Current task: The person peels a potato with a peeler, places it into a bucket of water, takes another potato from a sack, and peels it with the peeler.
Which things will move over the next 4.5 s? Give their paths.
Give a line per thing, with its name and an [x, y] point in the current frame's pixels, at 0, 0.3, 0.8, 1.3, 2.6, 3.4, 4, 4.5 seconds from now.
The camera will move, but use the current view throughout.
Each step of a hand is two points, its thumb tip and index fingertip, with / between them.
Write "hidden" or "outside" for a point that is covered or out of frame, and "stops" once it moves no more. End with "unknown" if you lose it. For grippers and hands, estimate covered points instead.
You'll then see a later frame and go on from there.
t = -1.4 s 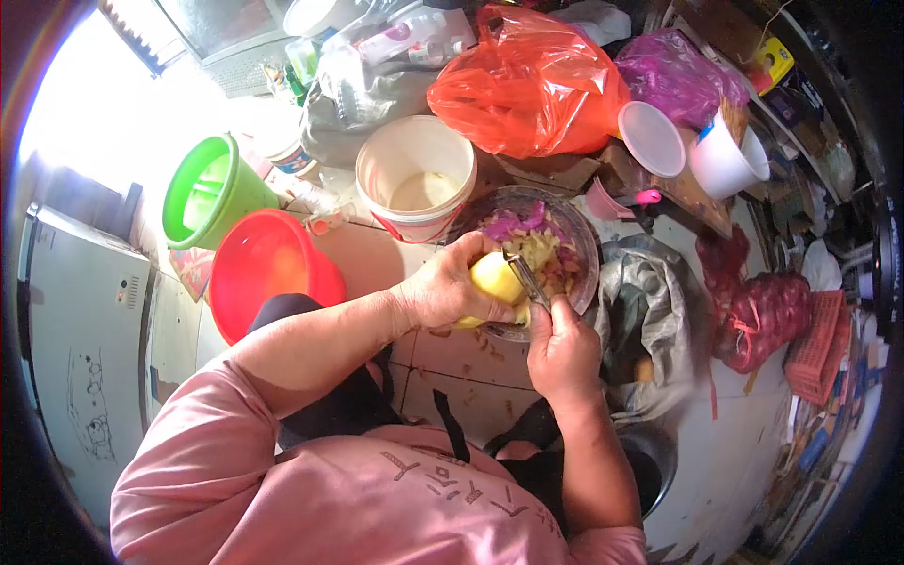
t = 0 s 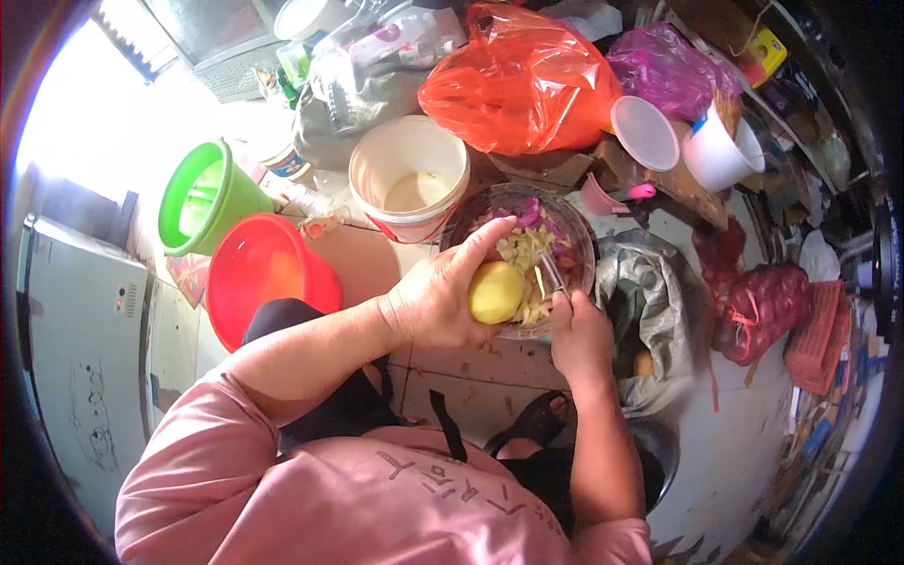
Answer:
peeled yellow potato: [494, 292] [487, 278] [487, 274] [491, 272] [484, 287] [483, 293] [484, 289] [493, 276]
metal vegetable peeler: [555, 278] [520, 283] [535, 280] [550, 264] [528, 275] [518, 281] [524, 281] [537, 273]
left hand: [496, 322]/[510, 214] [490, 314]/[489, 205] [500, 310]/[484, 241] [511, 316]/[498, 252] [497, 307]/[499, 263] [496, 316]/[494, 268] [498, 310]/[497, 263] [505, 300]/[512, 236]
right hand: [559, 297]/[562, 310] [527, 309]/[537, 319] [532, 298]/[537, 306] [551, 289]/[552, 302] [531, 299]/[541, 310] [525, 304]/[532, 313] [528, 308]/[537, 316] [513, 303]/[514, 290]

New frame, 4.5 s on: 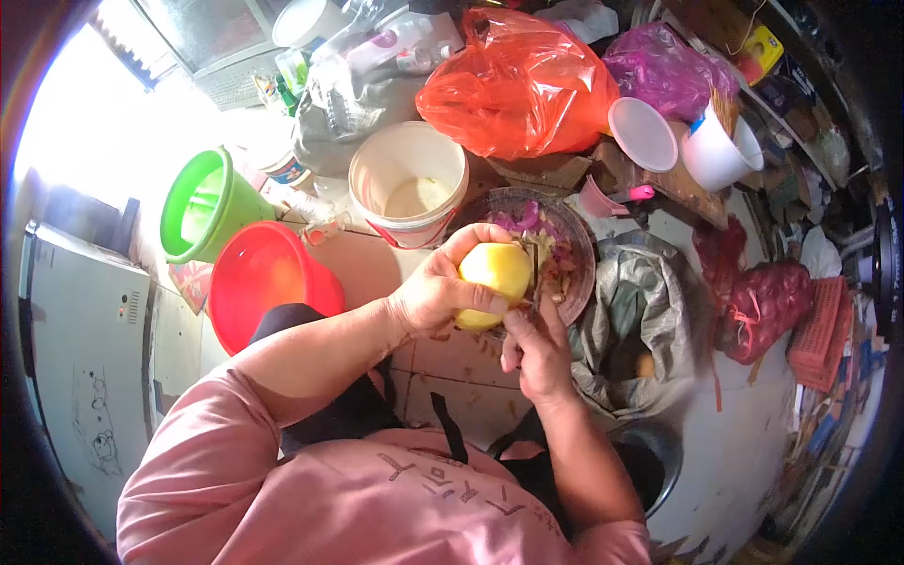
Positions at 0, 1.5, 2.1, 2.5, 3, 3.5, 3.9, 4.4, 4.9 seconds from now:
peeled yellow potato: [492, 281] [499, 311] [492, 315] [483, 304] [478, 295] [479, 290] [478, 301] stops
metal vegetable peeler: [535, 277] [571, 272] [557, 277] [510, 292] [517, 281] [521, 275] [560, 263] [561, 263] [544, 267]
left hand: [503, 305]/[510, 242] [510, 306]/[546, 293] [509, 340]/[524, 286] [500, 333]/[502, 282] [498, 298]/[509, 268] [487, 287]/[503, 258] [494, 311]/[507, 273] [489, 304]/[509, 272] [491, 291]/[508, 265]
right hand: [511, 308]/[513, 295] [528, 321]/[548, 275] [569, 298]/[576, 308] [522, 313]/[536, 319] [517, 309]/[529, 313] [523, 301]/[536, 307] [566, 287]/[567, 301] [565, 289]/[567, 304] [549, 297]/[554, 309]

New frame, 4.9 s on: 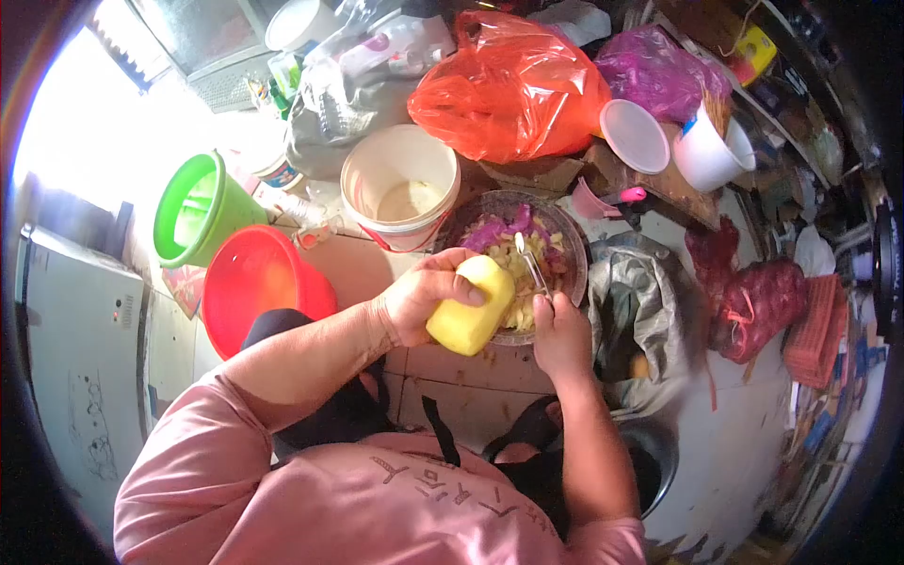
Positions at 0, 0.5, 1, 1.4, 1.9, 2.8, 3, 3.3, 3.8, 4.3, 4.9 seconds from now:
metal vegetable peeler: [535, 270] [526, 266] [496, 289] [552, 273] [544, 275] [529, 291] [526, 274] [520, 283] [512, 289] [496, 294] [506, 294]
left hand: [482, 294]/[499, 269] [478, 240]/[489, 261] [496, 326]/[485, 275] [492, 334]/[494, 283] [483, 331]/[507, 287] [483, 339]/[493, 279] [483, 316]/[488, 266] [482, 330]/[488, 283] [479, 326]/[484, 244] [471, 329]/[483, 225] [475, 324]/[479, 228]
right hand: [541, 299]/[547, 311] [518, 295]/[505, 308] [505, 313]/[517, 319] [556, 293]/[561, 311] [546, 296]/[551, 311] [536, 305]/[542, 319] [531, 295]/[535, 309] [527, 308]/[536, 320] [515, 313]/[525, 321] [511, 315]/[518, 325] [507, 318]/[517, 327]

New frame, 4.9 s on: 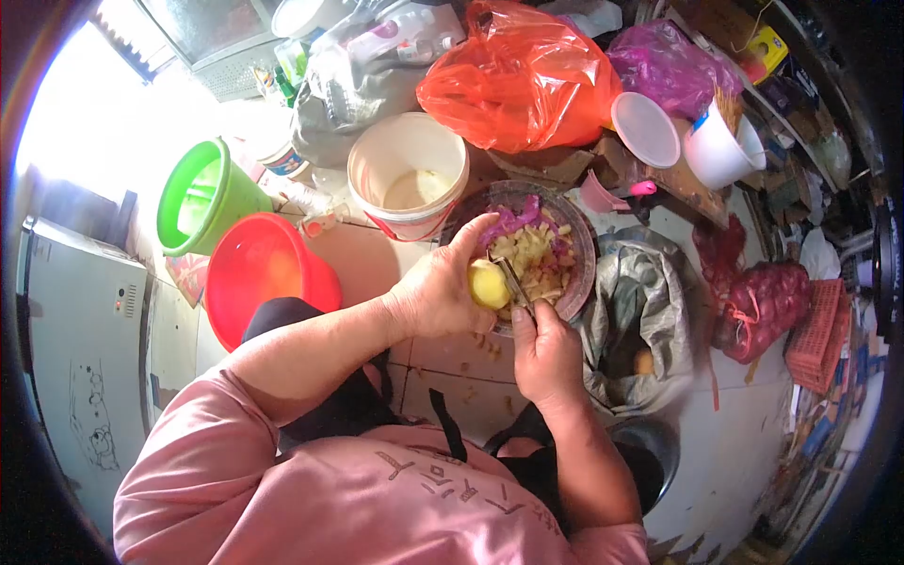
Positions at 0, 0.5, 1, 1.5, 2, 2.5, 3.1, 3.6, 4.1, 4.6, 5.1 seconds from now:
peeled yellow potato: [489, 285] [492, 284] [491, 282] [489, 282] [482, 266] [481, 282] [479, 286] [481, 291] [486, 288] [491, 293] [492, 301]
metal vegetable peeler: [516, 285] [537, 272] [542, 274] [517, 277] [519, 277] [536, 270] [552, 262] [540, 270] [535, 272] [529, 271] [555, 277]
left hand: [483, 316]/[490, 217] [484, 315]/[494, 211] [486, 314]/[495, 212] [484, 317]/[493, 216] [489, 300]/[484, 244] [483, 287]/[494, 244] [482, 290]/[498, 247] [481, 285]/[510, 246] [491, 296]/[508, 245] [517, 309]/[504, 263] [501, 340]/[490, 281]
right hand: [516, 310]/[526, 320] [540, 296]/[545, 310] [546, 295]/[550, 306] [529, 301]/[535, 305] [523, 304]/[533, 313] [536, 294]/[541, 305] [554, 284]/[556, 296] [545, 290]/[548, 304] [537, 293]/[542, 301] [528, 293]/[527, 294] [559, 295]/[565, 308]

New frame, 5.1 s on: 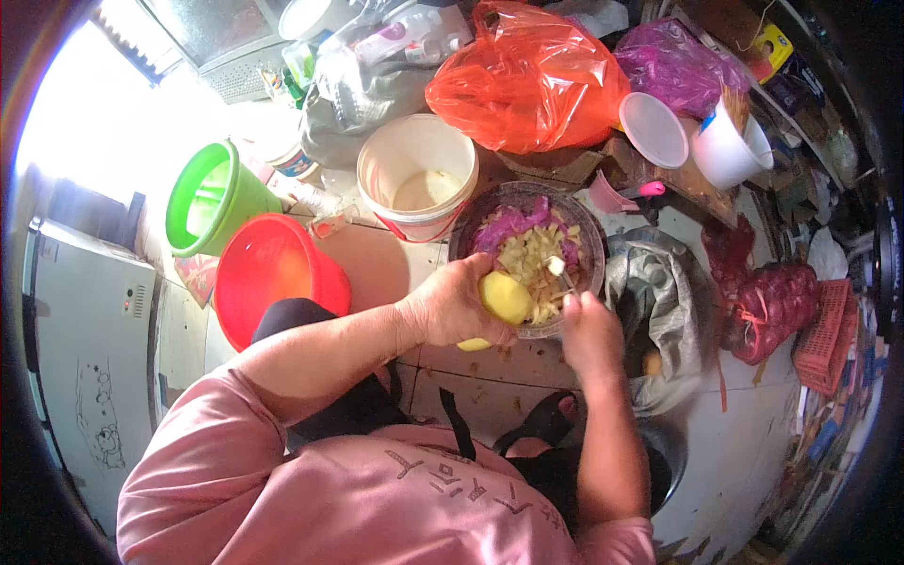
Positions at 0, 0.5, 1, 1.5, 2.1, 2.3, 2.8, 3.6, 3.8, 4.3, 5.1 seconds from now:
peeled yellow potato: [501, 302] [497, 289] [492, 284] [495, 292] [493, 277] [493, 276] [493, 274] [490, 278] [492, 290] [496, 303] [495, 287]
metal vegetable peeler: [565, 278] [537, 280] [530, 279] [553, 270] [560, 273] [549, 278] [551, 268] [536, 272] [557, 266] [542, 278] [558, 265]
left hand: [511, 341]/[500, 282] [496, 328]/[483, 261] [505, 307]/[502, 264] [503, 314]/[513, 261] [493, 305]/[515, 244] [504, 305]/[511, 239] [504, 298]/[509, 237] [503, 293]/[505, 242] [499, 300]/[517, 250] [494, 324]/[534, 266] [510, 311]/[522, 257]
right hand: [569, 296]/[575, 309] [545, 302]/[555, 315] [534, 301]/[543, 314] [559, 295]/[561, 311] [562, 299]/[566, 313] [547, 307]/[555, 322] [551, 299]/[554, 307] [543, 299]/[550, 306] [558, 290]/[561, 302] [539, 295]/[545, 310] [557, 291]/[561, 306]

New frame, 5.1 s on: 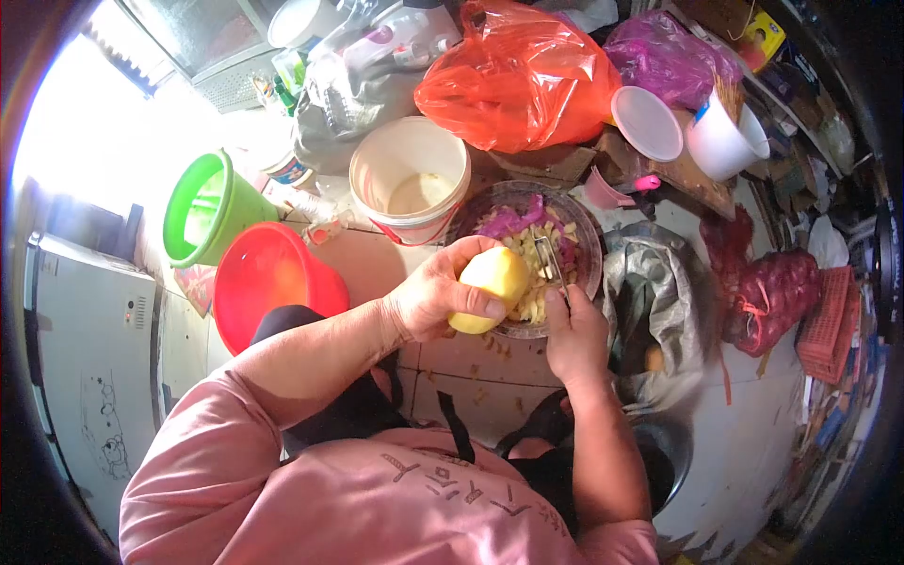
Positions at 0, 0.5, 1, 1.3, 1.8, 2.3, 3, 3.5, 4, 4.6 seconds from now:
peeled yellow potato: [489, 288] [495, 292] [508, 310] [508, 300] [482, 275] [353, 204] [286, 283] [286, 283] hidden hidden
metal vegetable peeler: [551, 264] [550, 273] [530, 259] [565, 259] [564, 252] [554, 251] [533, 299] [680, 326] [637, 345] hidden
left hand: [500, 313]/[512, 257] [502, 331]/[514, 264] [496, 339]/[505, 249] [497, 335]/[502, 264] [458, 252]/[502, 253] [332, 230]/[329, 182] [239, 271]/[231, 256] [448, 328]/[472, 290] [449, 332]/[461, 297] [468, 307]/[472, 285]
right hand: [551, 291]/[556, 306] [553, 301]/[560, 311] [512, 302]/[532, 297] [540, 291]/[540, 298] [542, 292]/[549, 298] [545, 308]/[548, 288] [534, 343]/[540, 328] [672, 338]/[674, 335] [640, 364]/[646, 359] [646, 368]/[655, 360]

